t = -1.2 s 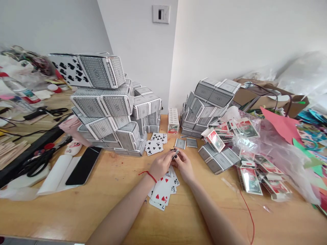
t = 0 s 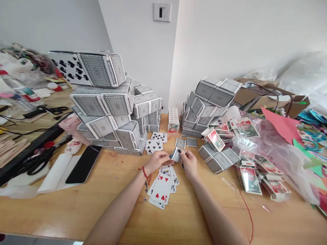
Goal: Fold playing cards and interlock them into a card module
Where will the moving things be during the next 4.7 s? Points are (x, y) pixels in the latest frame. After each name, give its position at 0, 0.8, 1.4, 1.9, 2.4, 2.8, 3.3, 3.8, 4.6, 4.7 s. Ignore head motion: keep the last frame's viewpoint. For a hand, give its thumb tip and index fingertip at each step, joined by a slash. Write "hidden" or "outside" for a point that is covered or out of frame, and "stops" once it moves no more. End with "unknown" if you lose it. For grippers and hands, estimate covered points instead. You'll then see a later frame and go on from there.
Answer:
folded grey-backed card module: (176, 155) (174, 153) (172, 156) (170, 159) (169, 158) (169, 159) (168, 162) (169, 157) stops
left hand: (172, 157)/(173, 160) (169, 154)/(170, 154) (167, 153)/(170, 149) (167, 153)/(169, 153) (165, 151)/(165, 154) (165, 151)/(164, 157) (166, 151)/(163, 160) (165, 152)/(164, 157) (163, 149)/(161, 156) (161, 148)/(161, 156)
right hand: (181, 151)/(181, 154) (178, 153)/(177, 155) (176, 155)/(178, 151) (173, 157)/(174, 156) (168, 164)/(168, 158) (168, 162)/(170, 159) (171, 158)/(169, 161) (167, 164)/(169, 150) (164, 167)/(166, 154) (166, 164)/(168, 153)

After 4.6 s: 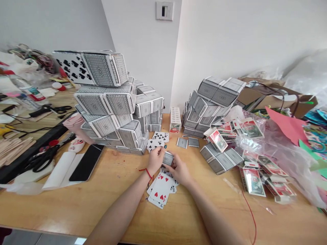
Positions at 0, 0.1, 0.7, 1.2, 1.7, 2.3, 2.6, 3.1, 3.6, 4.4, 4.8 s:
folded grey-backed card module: (168, 159) (168, 157) (172, 160) (171, 161) (172, 155) (175, 159) (175, 155) (184, 140) stops
four of hearts card: (160, 187) (160, 187) (160, 187) (160, 187) (160, 187) (160, 187) (160, 187) (160, 187) (161, 191) (168, 183) (171, 179)
left hand: (164, 149)/(163, 156) (163, 148)/(163, 155) (170, 153)/(170, 155) (170, 152)/(166, 160) (168, 151)/(167, 155) (173, 155)/(172, 158) (170, 151)/(169, 160) (154, 173)/(155, 168) (150, 181)/(153, 172) (160, 195)/(167, 168) (163, 181)/(165, 176)
right hand: (166, 167)/(168, 153) (168, 164)/(170, 152) (170, 163)/(173, 161) (175, 159)/(172, 162) (174, 157)/(175, 156) (180, 154)/(178, 165) (182, 150)/(180, 161) (183, 158)/(181, 160) (174, 171)/(171, 170) (178, 158)/(177, 159) (181, 155)/(179, 157)

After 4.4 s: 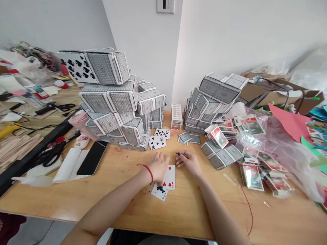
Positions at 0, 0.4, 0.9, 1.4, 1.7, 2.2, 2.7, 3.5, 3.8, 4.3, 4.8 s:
pile of face-up playing cards: (162, 184) (165, 183) (172, 153) (175, 150) (175, 150) (175, 150) (176, 148) (167, 144) (168, 144) (166, 145) (162, 155)
four of hearts card: (169, 177) (172, 174) (174, 154) (175, 150) (176, 150) (175, 151) (176, 149) (167, 145) (166, 147) (164, 151) (162, 155)
left hand: (162, 188)/(168, 163) (164, 175)/(166, 171) (169, 154)/(167, 143) (160, 148)/(162, 137) (159, 146)/(162, 140) (157, 146)/(160, 138) (156, 147)/(159, 140) (162, 149)/(162, 139) (165, 148)/(164, 139) (162, 143)/(163, 140) (167, 164)/(166, 148)
right hand: (179, 154)/(178, 155) (182, 151)/(180, 153) (178, 155)/(180, 145) (180, 155)/(179, 149) (180, 155)/(179, 149) (179, 155)/(178, 151) (180, 151)/(181, 147) (171, 149)/(174, 137) (171, 149)/(171, 143) (169, 148)/(166, 144) (169, 158)/(166, 149)

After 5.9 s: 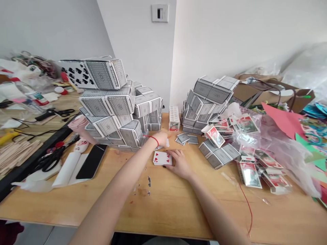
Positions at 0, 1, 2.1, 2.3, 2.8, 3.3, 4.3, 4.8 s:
pile of face-up playing cards: (162, 159) (162, 163) (173, 161) stops
four of hearts card: (162, 159) (162, 163) (174, 161) (174, 160) (175, 159) (174, 158) (173, 154) (170, 144)
black clubs number card: (165, 142) (164, 149) (174, 148) (173, 148) (174, 147) (174, 147) (173, 146) (178, 148)
left hand: (166, 148)/(166, 142) (164, 153)/(163, 142) (176, 160)/(173, 143) (173, 171)/(177, 153) (172, 164)/(174, 154) (172, 164)/(174, 153) (170, 153)/(168, 153) (167, 147)/(166, 145)
right hand: (166, 165)/(166, 152) (169, 160)/(176, 142) (181, 151)/(182, 141) (176, 165)/(176, 147) (178, 159)/(179, 153) (177, 158)/(180, 151) (183, 148)/(181, 150) (178, 150)/(180, 144)

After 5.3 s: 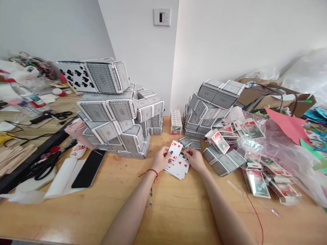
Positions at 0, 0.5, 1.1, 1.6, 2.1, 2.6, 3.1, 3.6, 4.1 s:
black clubs number card: (182, 156) (184, 156) (181, 152) (171, 147) (173, 149) (172, 151) stops
left hand: (171, 154)/(171, 153) (171, 154)/(171, 154) (170, 151)/(171, 148) (170, 152)/(168, 152) (172, 153)/(168, 156) (170, 152)/(170, 145) stops
right hand: (184, 152)/(184, 154) (185, 152)/(184, 152) (185, 151)/(184, 149) (182, 156)/(181, 153) (183, 153)/(182, 154) (183, 153)/(183, 148) stops

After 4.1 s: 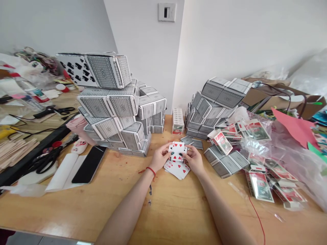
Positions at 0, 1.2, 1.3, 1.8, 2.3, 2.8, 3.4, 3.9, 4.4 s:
left hand: (171, 154)/(173, 144) (170, 152)/(172, 145) (170, 152)/(171, 144) (171, 153)/(170, 154) (171, 152)/(173, 153) (175, 156)/(175, 153) (173, 151)/(170, 155) (173, 151)/(171, 159) (172, 151)/(171, 156)
right hand: (182, 154)/(184, 147) (182, 154)/(183, 155) (182, 153)/(183, 156) (182, 154)/(184, 156) (183, 154)/(185, 156) (182, 155)/(185, 159) stops

